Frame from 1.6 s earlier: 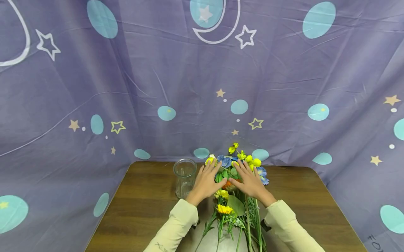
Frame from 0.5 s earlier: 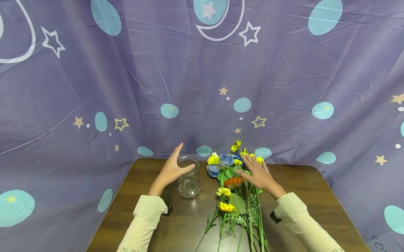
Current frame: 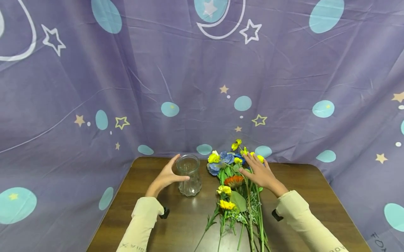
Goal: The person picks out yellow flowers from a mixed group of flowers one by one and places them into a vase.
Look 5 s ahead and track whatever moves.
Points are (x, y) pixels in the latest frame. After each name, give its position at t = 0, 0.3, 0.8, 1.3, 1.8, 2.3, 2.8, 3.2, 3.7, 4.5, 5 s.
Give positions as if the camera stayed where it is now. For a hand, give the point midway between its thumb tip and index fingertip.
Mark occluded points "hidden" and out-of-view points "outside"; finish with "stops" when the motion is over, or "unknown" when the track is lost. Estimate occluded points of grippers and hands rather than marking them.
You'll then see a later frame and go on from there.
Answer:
left hand: (180, 165) (182, 170) (185, 171) (188, 174) (187, 175) (186, 177) stops

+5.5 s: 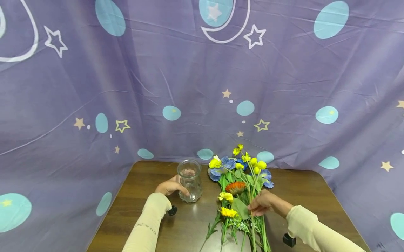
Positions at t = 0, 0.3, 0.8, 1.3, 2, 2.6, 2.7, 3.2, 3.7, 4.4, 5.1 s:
branching yellow buttercup stem: (252, 195) (252, 195) (251, 195) (252, 193) (254, 186) (254, 176) (254, 174) (253, 164) (253, 153) (252, 135) (245, 116)
right hand: (244, 208) (243, 208) (243, 208) (243, 206) (245, 201) (245, 189) (245, 187) (244, 177) (242, 162) (240, 144) (230, 128)

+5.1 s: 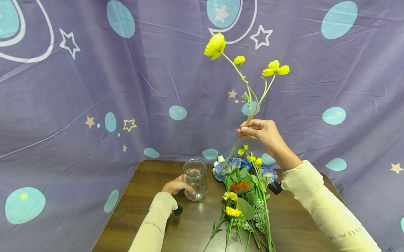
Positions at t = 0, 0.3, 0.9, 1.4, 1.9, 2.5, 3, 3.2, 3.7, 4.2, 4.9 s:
branching yellow buttercup stem: (251, 116) (247, 113) (237, 110) (227, 112) (219, 116) (212, 122) (207, 126) (204, 128) (199, 132) (196, 137) (195, 142)
right hand: (236, 128) (231, 124) (222, 121) (214, 124) (207, 128) (200, 132) (197, 136) (195, 138) (189, 142) (187, 146) (187, 152)

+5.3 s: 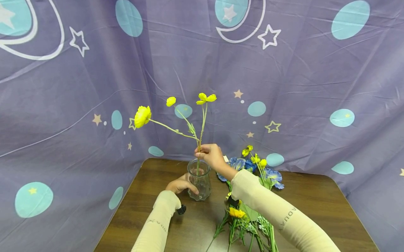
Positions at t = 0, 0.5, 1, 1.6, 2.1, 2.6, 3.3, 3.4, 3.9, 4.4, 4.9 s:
branching yellow buttercup stem: (199, 143) (196, 146) (198, 146) (198, 148) (195, 148) (194, 149) (192, 149) (190, 149) (182, 149) stops
right hand: (191, 154) (188, 157) (191, 158) (192, 158) (189, 158) (189, 161) (190, 160) (190, 160) (192, 159) (195, 156) (209, 152)

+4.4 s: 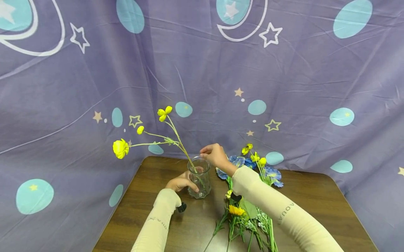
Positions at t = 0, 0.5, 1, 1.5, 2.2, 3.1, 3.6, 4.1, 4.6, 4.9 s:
right hand: (196, 154) (209, 150) (220, 157) (229, 181) (231, 216) (228, 240) (224, 236) (221, 236) (219, 235) (220, 232)

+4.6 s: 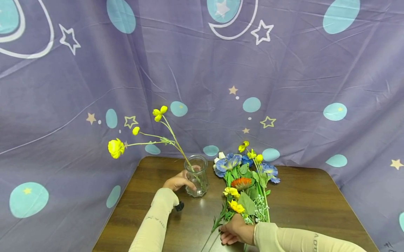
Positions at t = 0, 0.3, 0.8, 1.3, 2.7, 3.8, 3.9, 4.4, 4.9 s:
yellow daisy with leafy stem: (230, 217) (230, 215) (230, 209) (234, 204) (236, 199) (239, 186) (239, 184) (241, 178) (238, 165)
right hand: (217, 232) (218, 229) (220, 225) (226, 221) (237, 210) (244, 197) (245, 194) (246, 184) (240, 173)

